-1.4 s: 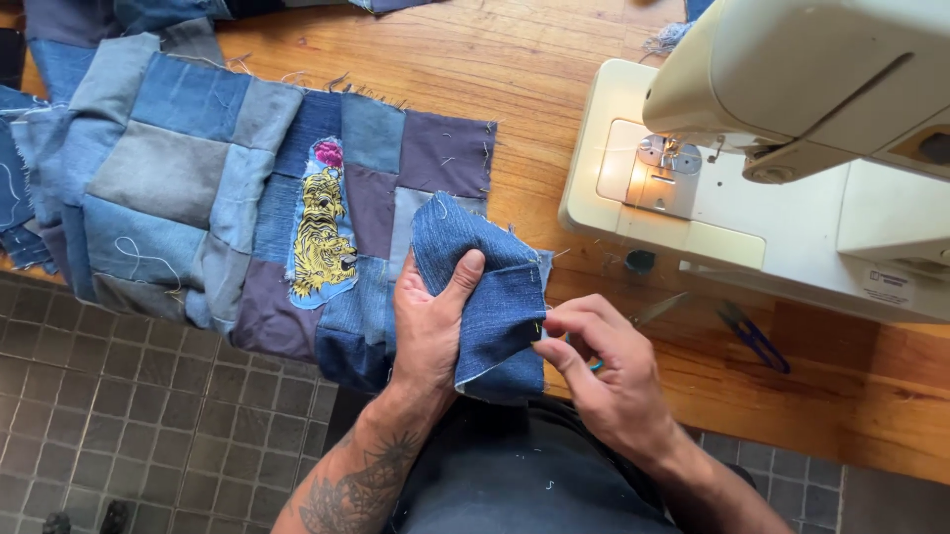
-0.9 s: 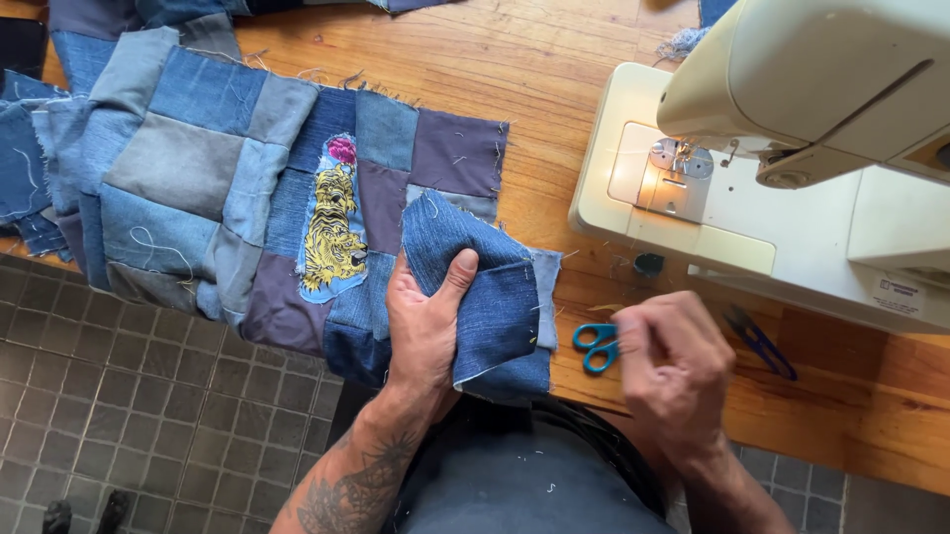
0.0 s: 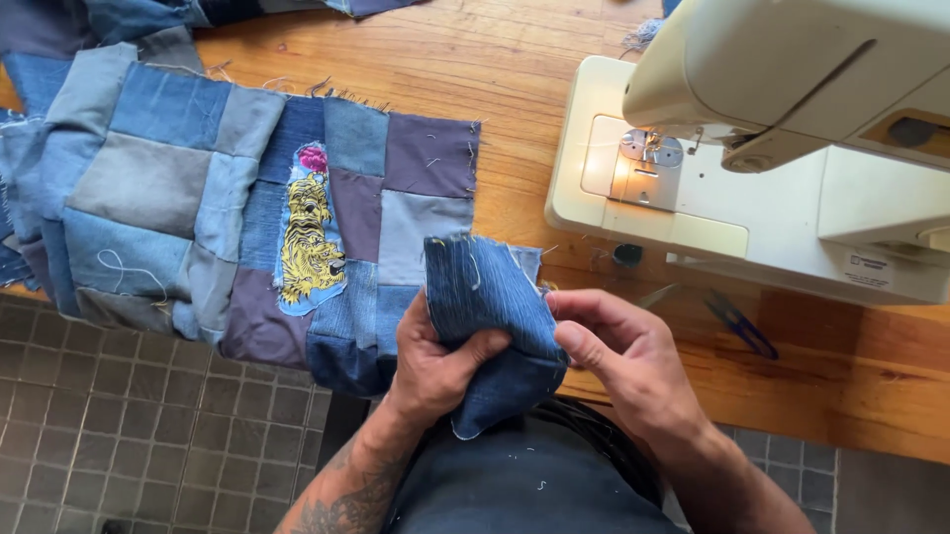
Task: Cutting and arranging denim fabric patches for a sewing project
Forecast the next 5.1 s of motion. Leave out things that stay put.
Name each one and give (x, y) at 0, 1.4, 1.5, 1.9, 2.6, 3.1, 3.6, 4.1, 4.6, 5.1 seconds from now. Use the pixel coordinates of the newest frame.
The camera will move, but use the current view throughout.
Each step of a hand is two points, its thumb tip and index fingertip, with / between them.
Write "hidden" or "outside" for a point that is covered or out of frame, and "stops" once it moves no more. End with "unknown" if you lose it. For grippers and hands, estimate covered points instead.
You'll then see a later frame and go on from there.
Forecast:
small dark blue denim piece: (497, 326) (541, 345) (552, 353) (553, 356) (562, 360) (562, 357) (563, 361) (515, 312) (472, 273) (480, 183)
dark blue thread snips: (741, 325) (706, 352) (636, 335) (627, 324) (626, 329) (625, 314) (609, 315) (635, 362) (552, 357) (530, 357)
left hand: (503, 336)/(482, 295) (560, 320)/(559, 322) (566, 325)/(568, 327) (571, 332)/(561, 348) (576, 337)/(555, 358) (564, 328)/(528, 358) (566, 332)/(528, 361) (465, 236)/(484, 262) (468, 169)/(467, 181) (422, 87)/(435, 112)
right hand: (562, 329)/(547, 304) (715, 366)/(688, 325) (663, 364)/(635, 317) (633, 347)/(608, 317) (628, 341)/(616, 325) (626, 333)/(612, 307) (615, 326)/(603, 314) (590, 376)/(586, 374) (509, 354)/(508, 370) (519, 295)/(533, 298)

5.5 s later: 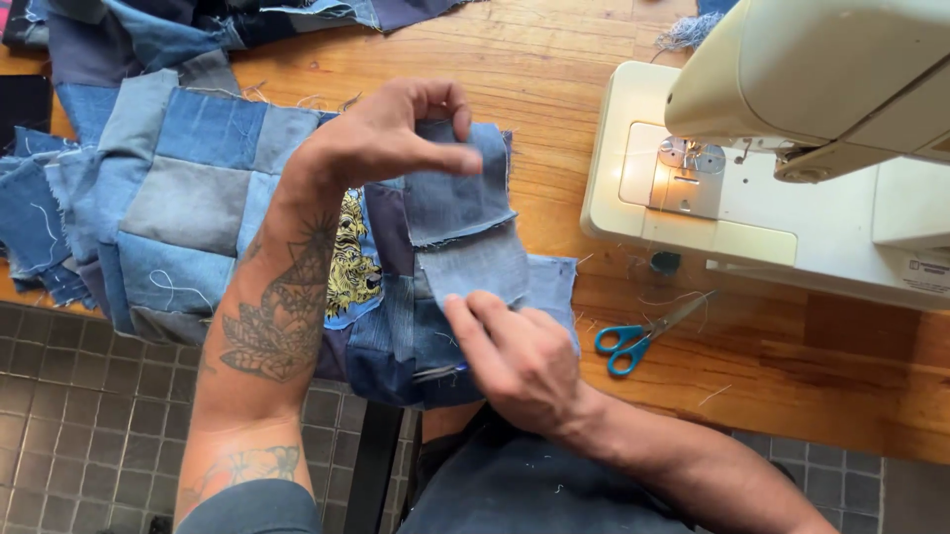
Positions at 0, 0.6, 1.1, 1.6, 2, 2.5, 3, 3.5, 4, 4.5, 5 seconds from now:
small dark blue denim piece: (465, 227) (462, 187) (453, 177) (480, 297) (496, 326) (532, 318) (616, 349) (625, 330) (626, 342) (632, 340) (634, 344)
dark blue thread snips: (445, 371) (495, 332) (519, 319) (771, 347) (787, 341) stops
teal-handled scissors: (653, 332) (653, 332) (653, 332) (653, 332) (647, 324) (707, 367) (723, 379) (710, 384) (717, 383) (727, 387) (727, 385)
left hand: (468, 151)/(463, 141) (477, 131)/(495, 95) (458, 103)/(470, 93) (527, 393)/(522, 358) (510, 312)/(476, 251) (529, 288)/(515, 266) (625, 334)/(616, 321) (654, 368)/(634, 327) (658, 365)/(641, 332) (662, 360)/(626, 328) (664, 355)/(628, 324)
right hand: (467, 325)/(450, 296) (521, 297)/(499, 262) (530, 290)/(517, 267) (743, 338)/(800, 336) (595, 348)/(625, 309) (709, 413)/(725, 368) (727, 428)/(724, 384) (724, 447)/(704, 390) (741, 447)/(718, 388) (746, 446)/(706, 399) (754, 439)/(703, 402)

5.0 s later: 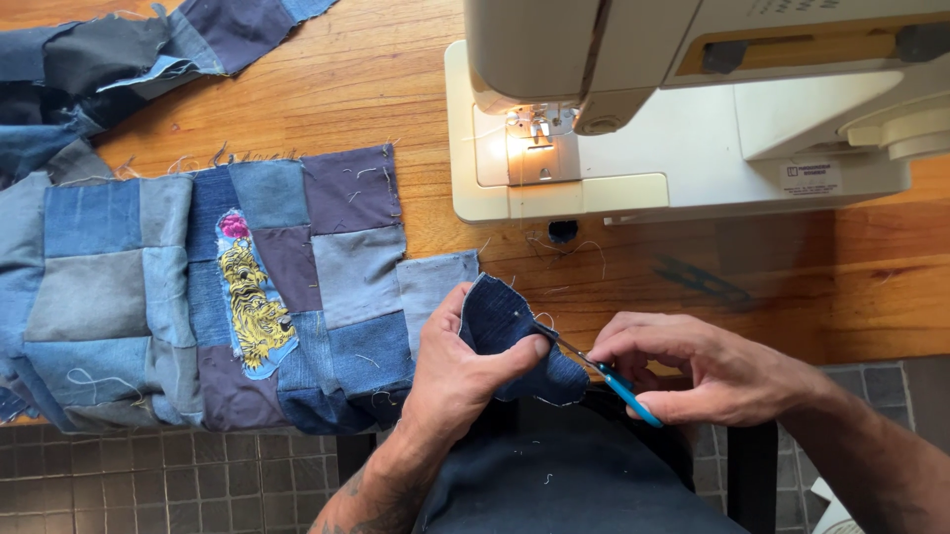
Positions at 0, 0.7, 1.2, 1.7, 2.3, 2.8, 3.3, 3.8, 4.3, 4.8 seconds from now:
small dark blue denim piece: (517, 335) (513, 360) (513, 375) (512, 387) (510, 381) (513, 382) (518, 385) stops
teal-handled scissors: (591, 362) (596, 364) (574, 358) stops
left hand: (546, 340)/(509, 317) (492, 395)/(508, 383) (524, 372)/(511, 375) (521, 368)/(512, 375) (523, 360)/(506, 378) (533, 363)/(530, 368) (537, 366)/(533, 360) (521, 370)/(498, 405) (521, 365)/(503, 395) (528, 366)/(526, 383)
right hand: (630, 408)/(587, 378) (651, 395)/(599, 372) (633, 385)/(586, 370) (634, 382)/(585, 370) (633, 383)/(585, 367) (631, 379)/(582, 366) (634, 377)/(582, 363) (638, 373)/(583, 365) (639, 373)/(588, 364) (628, 375)/(576, 362)

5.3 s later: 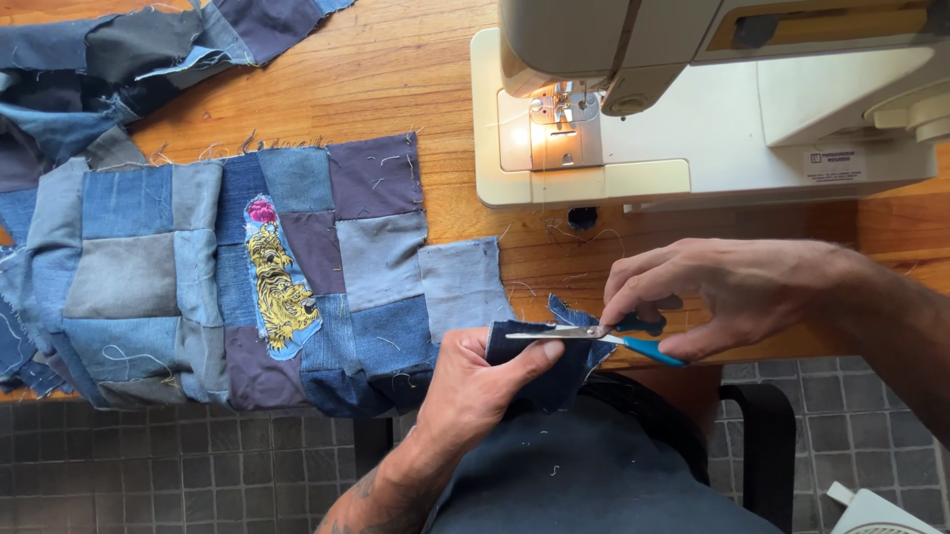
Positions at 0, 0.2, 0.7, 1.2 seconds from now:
left hand: (559, 347)/(559, 360) (540, 342)/(545, 349) (529, 328)/(540, 330) (533, 328)/(540, 329)

